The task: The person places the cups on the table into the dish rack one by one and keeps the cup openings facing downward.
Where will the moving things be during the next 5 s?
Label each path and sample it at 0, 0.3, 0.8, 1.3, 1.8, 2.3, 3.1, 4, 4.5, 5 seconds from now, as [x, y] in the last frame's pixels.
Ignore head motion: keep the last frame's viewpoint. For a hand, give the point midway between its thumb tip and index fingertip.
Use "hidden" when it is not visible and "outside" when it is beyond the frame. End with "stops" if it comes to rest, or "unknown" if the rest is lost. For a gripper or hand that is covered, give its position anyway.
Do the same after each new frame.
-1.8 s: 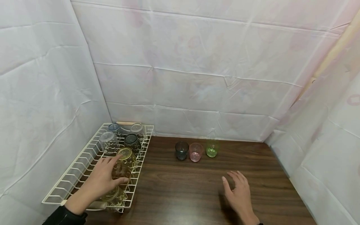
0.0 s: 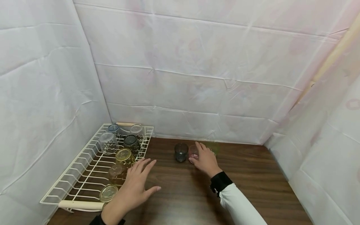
pink glass cup: [194, 154] [194, 154] [194, 155] [195, 157] [197, 157] [192, 158] [201, 157] [196, 161] [193, 164] [190, 164]
left hand: [157, 175] [156, 175] [155, 176] [154, 177] [155, 177] [155, 177] [161, 179] [186, 160] [189, 160] [186, 160]
right hand: [192, 151] [193, 151] [193, 151] [194, 155] [196, 154] [197, 154] [206, 153] [200, 156] [196, 158] [195, 159]

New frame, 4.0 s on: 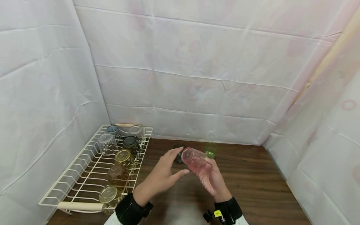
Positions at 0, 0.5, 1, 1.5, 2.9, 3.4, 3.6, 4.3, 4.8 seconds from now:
pink glass cup: [195, 161] [192, 164] [189, 164] [173, 163] [93, 162] [93, 168] [93, 168] [95, 166] [96, 165]
left hand: [185, 160] [189, 160] [185, 160] [169, 160] [90, 157] [91, 165] stops
right hand: [199, 156] [196, 158] [194, 160] [191, 167] [216, 172] [218, 172] stops

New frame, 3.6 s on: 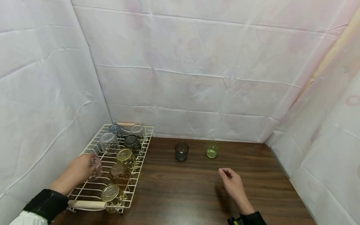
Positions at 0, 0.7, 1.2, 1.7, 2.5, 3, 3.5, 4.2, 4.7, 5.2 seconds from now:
pink glass cup: [96, 167] [97, 165] [98, 164] [98, 162] [102, 157] stops
left hand: [94, 165] [94, 164] [94, 163] [92, 160] [95, 156] [97, 153] [100, 152] [95, 154] [92, 154] [106, 157]
right hand: [220, 171] [221, 171] [222, 172] [221, 173] [223, 174] [224, 174] [222, 175] [217, 171] [204, 163] [192, 151]

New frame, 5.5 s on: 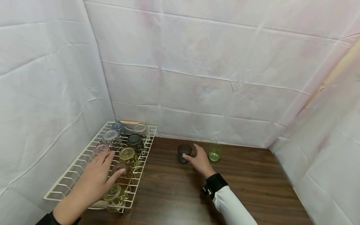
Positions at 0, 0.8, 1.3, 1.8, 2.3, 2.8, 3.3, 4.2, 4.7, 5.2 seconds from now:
smoky gray glass cup: [184, 153] [184, 154] [183, 154] [181, 152] [191, 150] [195, 153] [196, 153] [182, 162] [179, 164] [175, 165]
left hand: [117, 162] [122, 169] [123, 169] [128, 168] [124, 170] [123, 171] [126, 170] [177, 160] [176, 162] [173, 163]
right hand: [188, 150] [182, 152] [182, 151] [183, 149] [197, 150] [201, 152] [201, 153] [187, 162] [184, 163] [182, 163]

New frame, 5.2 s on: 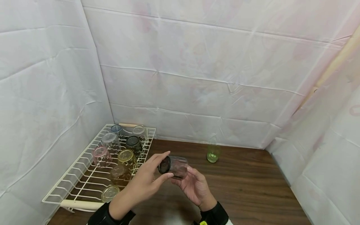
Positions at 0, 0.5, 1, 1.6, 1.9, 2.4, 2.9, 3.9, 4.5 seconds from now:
smoky gray glass cup: [173, 166] [164, 163] [135, 159] [99, 165] [92, 169] stops
left hand: [171, 164] [161, 160] [134, 157] [97, 160] [91, 164] stops
right hand: [180, 164] [182, 161] [195, 153] [206, 149] [209, 151] stops

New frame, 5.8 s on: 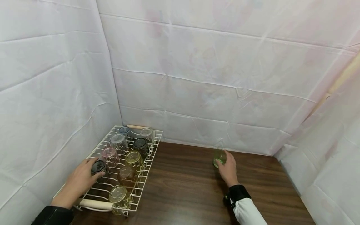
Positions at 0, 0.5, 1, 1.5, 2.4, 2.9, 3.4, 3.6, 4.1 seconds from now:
green glass cup: [219, 158] [218, 160] [217, 161] [214, 164] [219, 170] [217, 171] [208, 172] [201, 175] [193, 180]
left hand: [97, 165] [94, 164] [94, 162] [114, 163] [141, 179] [148, 179] [170, 178] [180, 178] [189, 179]
right hand: [221, 156] [221, 158] [221, 160] [220, 165] [224, 173] [223, 172] [213, 175] [207, 178] [198, 182]

